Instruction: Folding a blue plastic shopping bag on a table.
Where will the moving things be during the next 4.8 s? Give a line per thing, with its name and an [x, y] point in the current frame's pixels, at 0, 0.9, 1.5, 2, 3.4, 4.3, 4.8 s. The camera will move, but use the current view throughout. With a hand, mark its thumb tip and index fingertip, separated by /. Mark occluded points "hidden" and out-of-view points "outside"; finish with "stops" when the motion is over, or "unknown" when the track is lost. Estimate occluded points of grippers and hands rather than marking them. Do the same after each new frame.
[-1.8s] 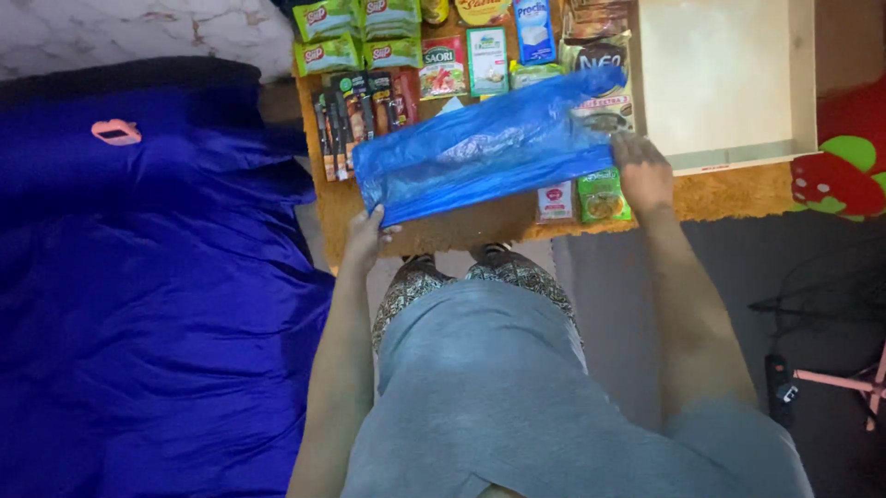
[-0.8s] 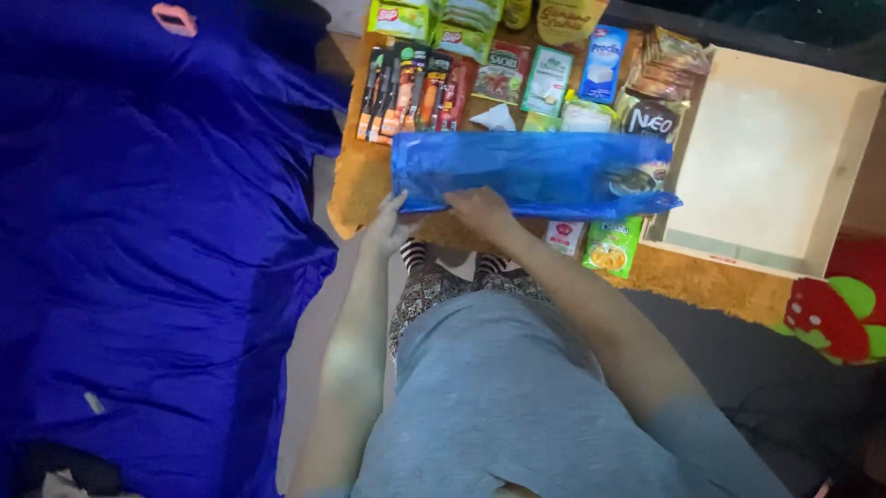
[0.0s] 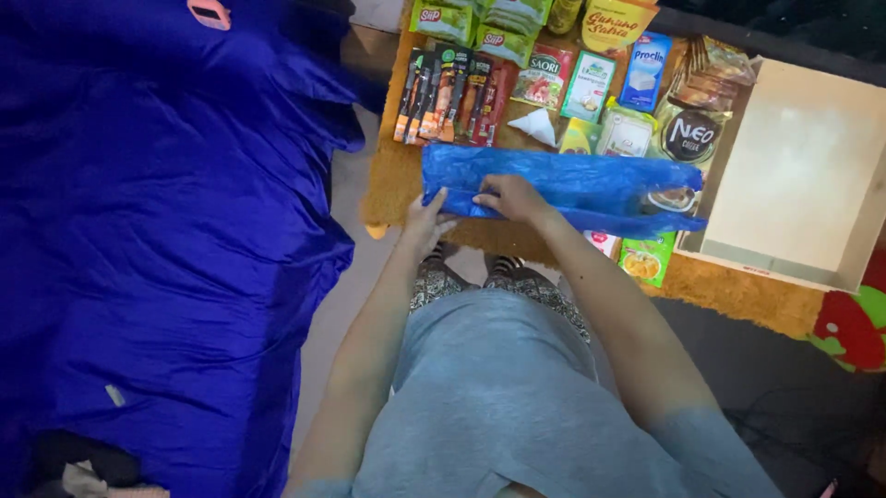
blue plastic shopping bag: [556, 187] [552, 197] [660, 121] [594, 164] [586, 167] [591, 174] [595, 174]
left hand: [444, 189]/[447, 188] [435, 178]/[446, 181] [499, 118]/[505, 107] [468, 173]/[467, 175] [464, 178]/[469, 176] [466, 178]/[473, 177] [481, 184]/[484, 180]
right hand: [473, 201]/[480, 194] [571, 207]/[586, 211] [755, 154]/[768, 158] [579, 190]/[580, 172] [694, 195]/[690, 187] [607, 194]/[603, 173] [692, 201]/[691, 196]

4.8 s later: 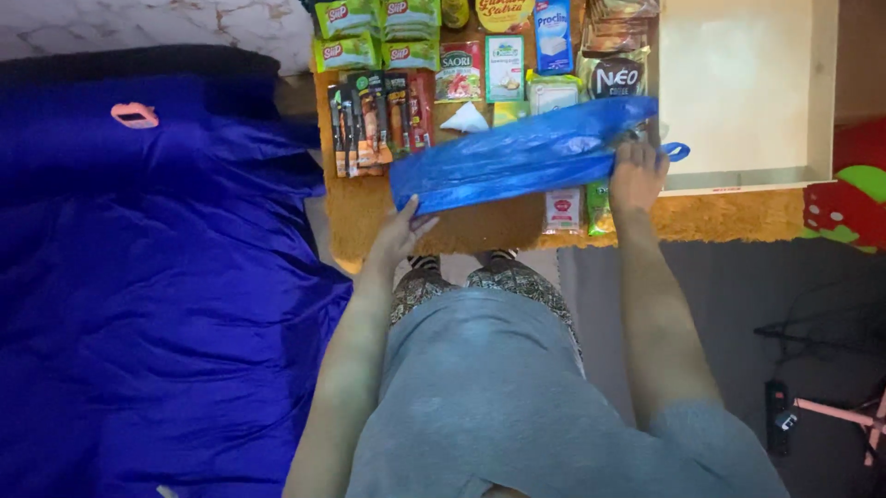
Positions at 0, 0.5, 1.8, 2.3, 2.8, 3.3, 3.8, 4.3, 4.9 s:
blue plastic shopping bag: [521, 155] [513, 165] [515, 157] [519, 150] [517, 152] [511, 148] [526, 165] [430, 182] [407, 210]
left hand: [415, 198]/[419, 192] [396, 206]/[406, 203] [398, 194]/[399, 194] [400, 187]/[406, 187] [391, 190]/[401, 191] [390, 167]/[397, 166] [424, 182]/[430, 179] [358, 189]/[363, 190] [245, 203]/[258, 200]
right hand: [623, 153]/[622, 148] [629, 172]/[633, 184] [450, 183]/[465, 177] [455, 179]/[461, 160] [476, 173]/[468, 160] [645, 144]/[644, 121] [427, 190]/[424, 92] [430, 200]/[437, 168] [540, 239]/[539, 209]

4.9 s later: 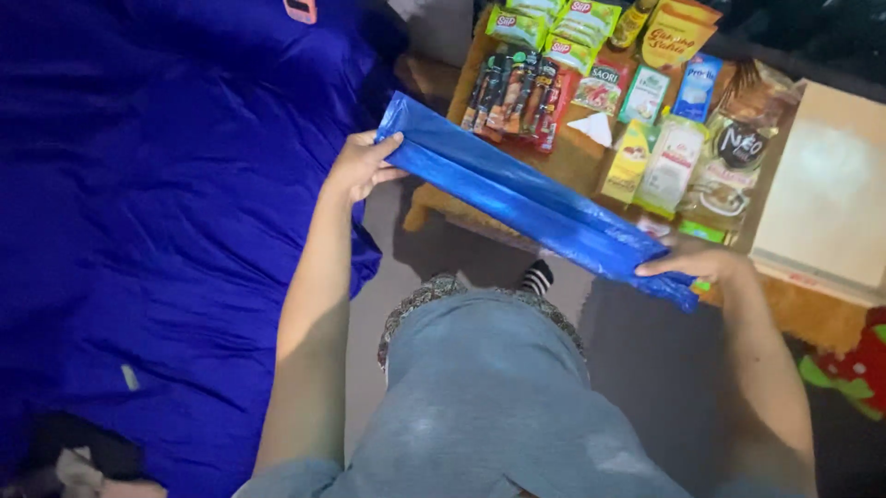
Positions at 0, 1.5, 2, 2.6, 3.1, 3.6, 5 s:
blue plastic shopping bag: [529, 201] [550, 180] [571, 168] [558, 156] [536, 146] [533, 134] [520, 158]
left hand: [398, 134]/[406, 139] [453, 126]/[462, 130] [451, 108]/[480, 117] [525, 98]/[539, 102] outside/[485, 5] outside outside/[486, 8]
right hand: [640, 274]/[635, 251] [475, 151]/[477, 131] [479, 143]/[471, 107] [531, 146]/[527, 90] [568, 246]/[566, 242] [593, 255]/[589, 254] [550, 246]/[549, 241]

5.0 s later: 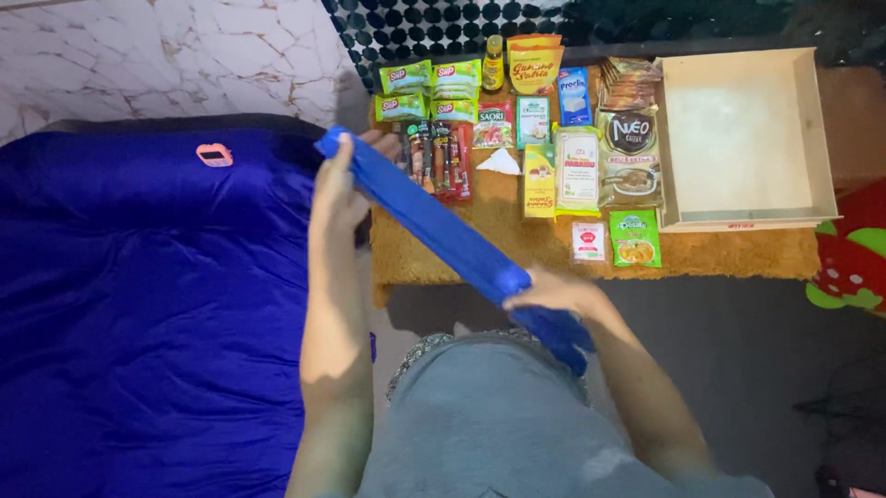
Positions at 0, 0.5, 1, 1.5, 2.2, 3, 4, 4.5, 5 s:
blue plastic shopping bag: [451, 241] [460, 218] [472, 227] [468, 226] [425, 199] [478, 254] [483, 253] [537, 203] [498, 191]
left hand: [343, 133]/[378, 133] [407, 147]/[434, 155] [396, 150]/[413, 152] [433, 169]/[455, 166] [373, 126]/[397, 120] [498, 220]/[513, 224] [511, 213]/[523, 219] [473, 285]/[482, 285] [389, 254]/[389, 247]
right hand: [508, 308]/[507, 302] [459, 264]/[484, 187] [460, 233]/[459, 191] [474, 238]/[487, 190] [479, 299]/[478, 292] [496, 165]/[502, 165] [515, 150]/[493, 162] [636, 65]/[607, 77] [624, 97]/[590, 102]

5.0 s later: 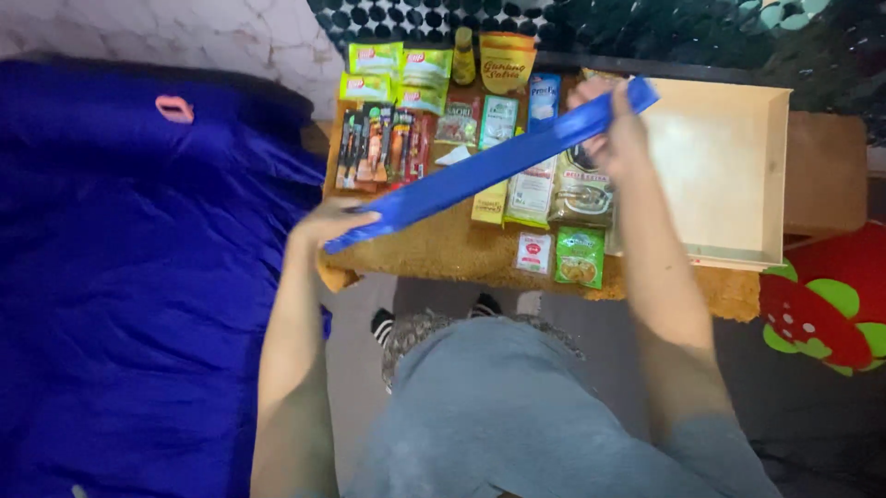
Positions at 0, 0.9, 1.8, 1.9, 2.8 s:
blue plastic shopping bag: [491, 166] [430, 163] [432, 154] [434, 151] [365, 183]
left hand: [375, 219]/[376, 214] [447, 147]/[463, 120] [301, 119]/[324, 105] [295, 117]/[319, 104] [223, 177]/[250, 161]
right hand: [625, 82]/[591, 84] [551, 152]/[526, 137] [605, 161]/[584, 154] [607, 161]/[585, 152] [547, 152]/[508, 147]

